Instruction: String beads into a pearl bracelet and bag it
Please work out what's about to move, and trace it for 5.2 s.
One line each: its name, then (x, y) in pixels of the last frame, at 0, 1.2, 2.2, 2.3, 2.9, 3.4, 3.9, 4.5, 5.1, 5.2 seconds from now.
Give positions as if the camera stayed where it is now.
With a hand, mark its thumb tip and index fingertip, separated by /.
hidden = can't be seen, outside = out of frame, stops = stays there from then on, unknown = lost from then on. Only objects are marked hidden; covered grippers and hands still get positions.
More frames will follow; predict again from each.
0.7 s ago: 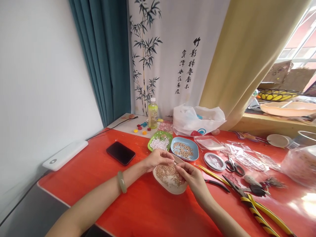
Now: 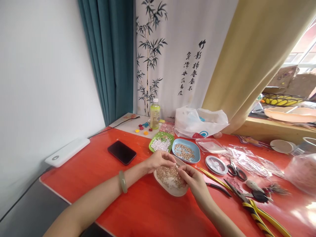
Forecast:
pearl bead strand on clear thread: (176, 166) (176, 165) (177, 166) (177, 166) (177, 166) (176, 167) (171, 162) (169, 163) (180, 158) (183, 157)
left hand: (176, 166)/(175, 163) (177, 165)/(176, 162) (177, 165)/(175, 162) (177, 165)/(176, 162) (177, 168)/(176, 165) (177, 166)/(176, 166) (173, 157)/(171, 157) (169, 154)/(168, 154) (175, 154)/(178, 153) (178, 157)/(182, 155)
right hand: (177, 167)/(180, 175) (177, 168)/(178, 175) (177, 168)/(180, 177) (177, 168)/(180, 177) (177, 168)/(179, 168) (176, 168)/(176, 169) (175, 170)/(176, 175) (174, 173)/(174, 177) (184, 160)/(183, 165) (187, 156)/(186, 161)

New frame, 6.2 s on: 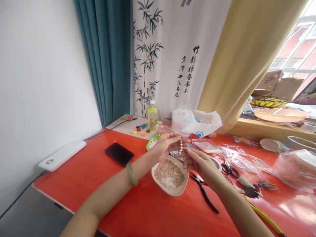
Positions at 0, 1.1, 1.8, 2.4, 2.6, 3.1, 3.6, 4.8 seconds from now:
pearl bead strand on clear thread: (181, 145) (141, 121) (155, 130) (173, 154) (173, 154) (181, 146) (186, 143) (198, 153)
left hand: (182, 137)/(182, 138) (142, 115)/(143, 116) (158, 125)/(159, 125) (179, 147)/(179, 149) (178, 150)/(181, 148) (177, 150)/(177, 149) (175, 150)/(175, 150) (175, 173)/(176, 170)
right hand: (187, 149)/(180, 152) (156, 146)/(156, 142) (167, 119)/(163, 125) (197, 129)/(190, 129) (202, 126)/(198, 124) (216, 123)/(213, 123) (231, 122)/(227, 120) (243, 121)/(241, 121)

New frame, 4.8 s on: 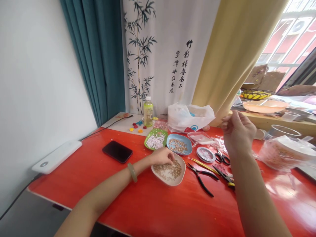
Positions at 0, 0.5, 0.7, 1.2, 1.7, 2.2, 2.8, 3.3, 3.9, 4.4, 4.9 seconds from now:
pearl bead strand on clear thread: (195, 145) (191, 148) (193, 147) (173, 137) (172, 140) (172, 139) (172, 139) (173, 138) (173, 143) (190, 159) (198, 157)
left hand: (173, 165)/(174, 162) (174, 159)/(174, 160) (176, 155)/(175, 154) (172, 134)/(172, 132) (173, 128)/(172, 128) (173, 129)/(172, 128) (173, 129)/(172, 128) (172, 127)/(170, 125) (171, 127)/(170, 127) (167, 154)/(169, 155) (165, 156)/(168, 159)
right hand: (234, 112)/(233, 112) (227, 113)/(226, 108) (229, 113)/(228, 115) (203, 121)/(201, 123) (178, 135)/(180, 142) (180, 135)/(181, 142) (180, 135)/(181, 141) (176, 134)/(175, 139) (174, 134)/(173, 138) (199, 124)/(197, 126) (212, 120)/(209, 122)

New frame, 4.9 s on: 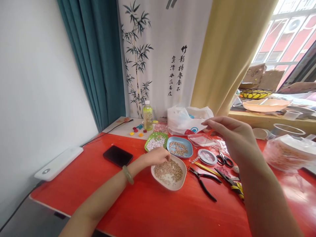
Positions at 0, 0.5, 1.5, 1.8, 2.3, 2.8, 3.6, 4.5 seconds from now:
pearl bead strand on clear thread: (195, 160) (196, 161) (173, 145) (172, 145) (172, 146) (179, 171) (183, 165) (180, 171)
left hand: (164, 160)/(169, 163) (170, 167)/(171, 166) (169, 135)/(169, 134) (169, 135)/(168, 133) (169, 135)/(168, 134) (169, 134)/(168, 130) (180, 178)/(179, 176) (170, 138)/(169, 137)
right hand: (208, 122)/(205, 124) (208, 122)/(206, 124) (178, 139)/(179, 145) (177, 142)/(177, 147) (176, 142)/(176, 146) (172, 137)/(173, 141) (183, 130)/(183, 135) (180, 132)/(180, 137)

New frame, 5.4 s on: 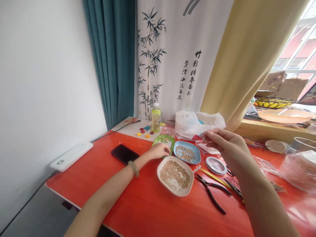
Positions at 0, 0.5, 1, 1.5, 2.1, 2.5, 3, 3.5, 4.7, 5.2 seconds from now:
pearl bead strand on clear thread: (197, 169) (195, 169) (191, 180) (190, 182) (189, 182) (189, 181) (188, 180) (189, 180) (188, 179) (187, 173)
white pearl bead: hidden (168, 146) (176, 134) (178, 135) (179, 136) (179, 136) (178, 136) (178, 136) (180, 138) (183, 140)
left hand: (168, 155)/(170, 154) (169, 152)/(170, 152) (176, 136)/(175, 134) (178, 138)/(176, 134) (179, 138)/(177, 136) (179, 138)/(177, 136) (178, 138)/(177, 135) (178, 138)/(177, 136) (181, 141)/(179, 136) (181, 142)/(180, 142)
right hand: (206, 132)/(204, 136) (204, 133)/(202, 137) (189, 141)/(190, 147) (183, 146)/(186, 152) (183, 146)/(185, 151) (183, 146)/(185, 152) (183, 146)/(185, 152) (184, 146)/(185, 152) (183, 145)/(185, 152) (184, 142)/(184, 146)

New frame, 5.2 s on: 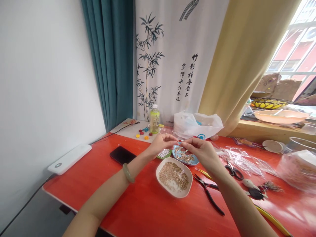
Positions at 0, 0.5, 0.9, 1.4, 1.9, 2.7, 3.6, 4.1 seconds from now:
pearl bead strand on clear thread: (185, 174) (188, 168) (190, 167) (189, 165) (212, 171) (185, 161) (184, 161) (183, 159)
white pearl bead: (181, 141) (196, 133) (203, 131) (204, 132) (237, 124) hidden hidden hidden
left hand: (179, 143)/(178, 143) (181, 180)/(183, 177) (183, 186)/(184, 186) (177, 177)/(178, 176) (174, 170)/(174, 170) (174, 136)/(173, 134) (175, 139)/(174, 136) (175, 138)/(174, 137)
right hand: (181, 143)/(182, 147) (194, 135)/(194, 139) (201, 133)/(198, 136) (202, 135)/(200, 136) (233, 127)/(229, 130) (179, 146)/(182, 154) (177, 147)/(179, 154) (177, 147)/(179, 153)

